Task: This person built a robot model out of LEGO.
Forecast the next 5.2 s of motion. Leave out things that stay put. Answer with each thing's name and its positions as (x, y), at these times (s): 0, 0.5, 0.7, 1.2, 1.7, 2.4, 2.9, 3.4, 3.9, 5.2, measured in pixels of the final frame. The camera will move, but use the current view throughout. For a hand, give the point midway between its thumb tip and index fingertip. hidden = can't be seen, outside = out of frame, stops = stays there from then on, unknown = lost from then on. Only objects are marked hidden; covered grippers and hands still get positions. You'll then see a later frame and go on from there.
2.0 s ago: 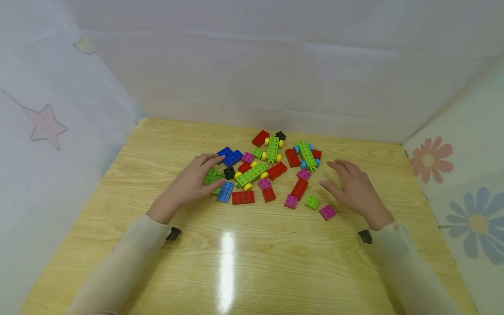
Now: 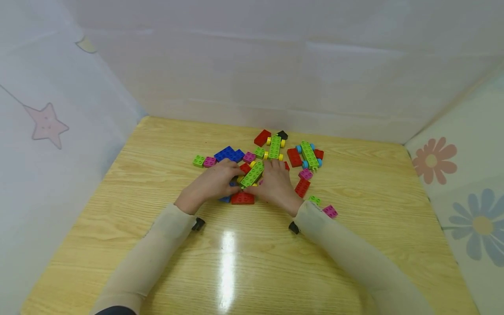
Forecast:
green LEGO car base with yellow wheels: (253, 174) (253, 174) (253, 173) (257, 178) (257, 198) (258, 223) (256, 226) (257, 215) (257, 197) (258, 193)
red 2x4 LEGO brick: (243, 199) (243, 199) (243, 199) (243, 199) (243, 199) (243, 199) (243, 199) (243, 194) (244, 181) (243, 177)
red square LEGO brick: (270, 196) (270, 196) (270, 196) (270, 196) (270, 196) (270, 196) (270, 196) (271, 189) (273, 176) (276, 174)
pink square LEGO brick: (266, 184) (266, 184) (266, 184) (266, 184) (266, 184) (266, 184) (266, 184) (266, 181) (263, 170) (263, 169)
left hand: (236, 183) (236, 183) (236, 182) (242, 188) (241, 208) (244, 233) (243, 234) (243, 222) (246, 206) (246, 205)
right hand: (247, 174) (247, 174) (248, 173) (251, 178) (251, 198) (252, 223) (250, 225) (251, 214) (252, 197) (256, 191)

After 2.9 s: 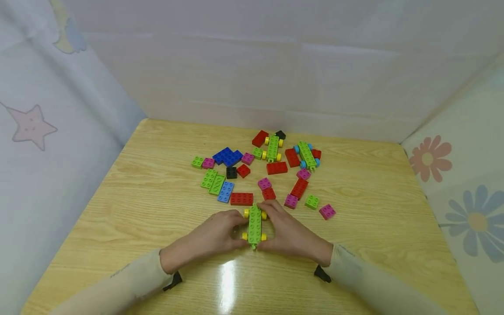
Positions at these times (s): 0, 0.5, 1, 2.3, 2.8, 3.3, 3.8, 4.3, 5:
green LEGO car base with yellow wheels: (254, 226) (255, 214) (255, 197) (257, 193) (257, 193) (257, 194) (257, 193) (256, 193) (258, 198)
red 2x4 LEGO brick: (242, 199) (241, 193) (242, 180) stops
red square LEGO brick: (269, 194) (269, 188) (271, 175) stops
pink square LEGO brick: (265, 184) (264, 181) (261, 170) stops
left hand: (242, 234) (242, 222) (244, 205) stops
right hand: (249, 225) (249, 214) (250, 197) (254, 191) (265, 188) (278, 185) (286, 189) (286, 197) (285, 201)

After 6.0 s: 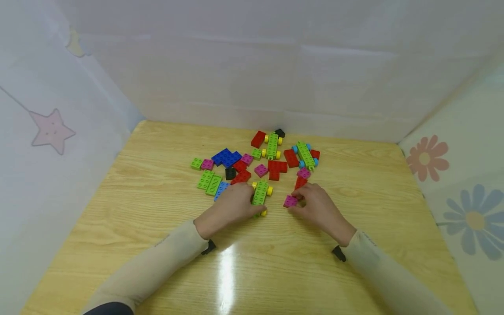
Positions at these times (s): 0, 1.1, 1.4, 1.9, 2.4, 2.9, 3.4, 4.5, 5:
pink square LEGO brick: (291, 201) (273, 197) (267, 189) (262, 185) stops
left hand: (252, 208) (240, 201) (241, 205) (244, 206) (244, 206) (244, 207) (243, 203) (250, 186) (250, 187)
right hand: (285, 204) (266, 198) (260, 191) (255, 187) stops

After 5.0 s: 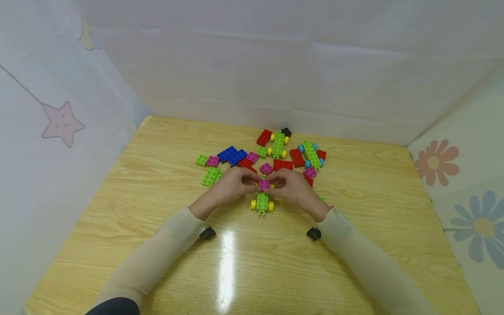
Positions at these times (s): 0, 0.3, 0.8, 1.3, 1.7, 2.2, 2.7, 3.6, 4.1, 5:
green LEGO car base with yellow wheels: (263, 196) (263, 196) (262, 197) (257, 196) (256, 195) (254, 199) (253, 199) (252, 209) (250, 218) (251, 224)
pink square LEGO brick: (264, 186) (264, 186) (264, 186) (259, 186) (257, 185) (257, 188) (255, 189) (253, 199) (252, 208) (252, 213)
left hand: (254, 186) (254, 186) (254, 187) (249, 186) (247, 186) (246, 188) (245, 189) (243, 199) (242, 209) (241, 216)
right hand: (258, 187) (258, 187) (258, 188) (252, 187) (251, 187) (258, 186) (297, 174) (292, 171) (242, 169) (203, 178)

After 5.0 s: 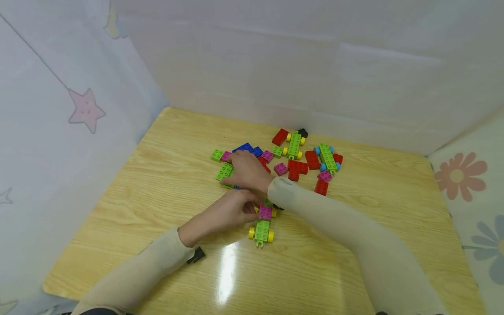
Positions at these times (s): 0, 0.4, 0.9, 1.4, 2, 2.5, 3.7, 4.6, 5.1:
green LEGO car base with yellow wheels: (264, 224) (261, 228) (260, 229) (260, 228) (263, 211) (267, 198) stops
pink square LEGO brick: (265, 213) (263, 216) (262, 218) (262, 217) (266, 200) hidden hidden hidden hidden
lime green 2x4 LEGO brick: (224, 172) (223, 174) (223, 174) (231, 161) (261, 164) (273, 182) (269, 188) stops
left hand: (255, 214) (251, 218) (251, 220) (251, 217) (256, 201) (259, 186) stops
right hand: (218, 174) (216, 175) (216, 174) (223, 162) (254, 163) (267, 182) (262, 188) stops

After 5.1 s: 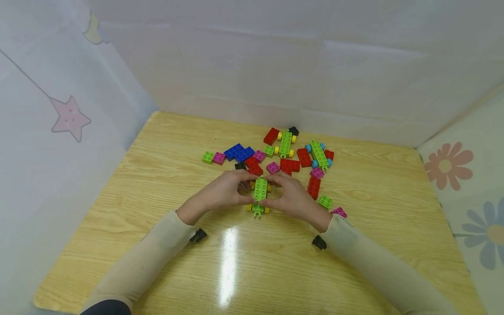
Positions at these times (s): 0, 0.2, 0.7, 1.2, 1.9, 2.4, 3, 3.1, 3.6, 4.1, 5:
right hand: (253, 190) (254, 190) (254, 190) (254, 191) (258, 188) (269, 186) (281, 183) (282, 183) (297, 180) (311, 181) (322, 184)

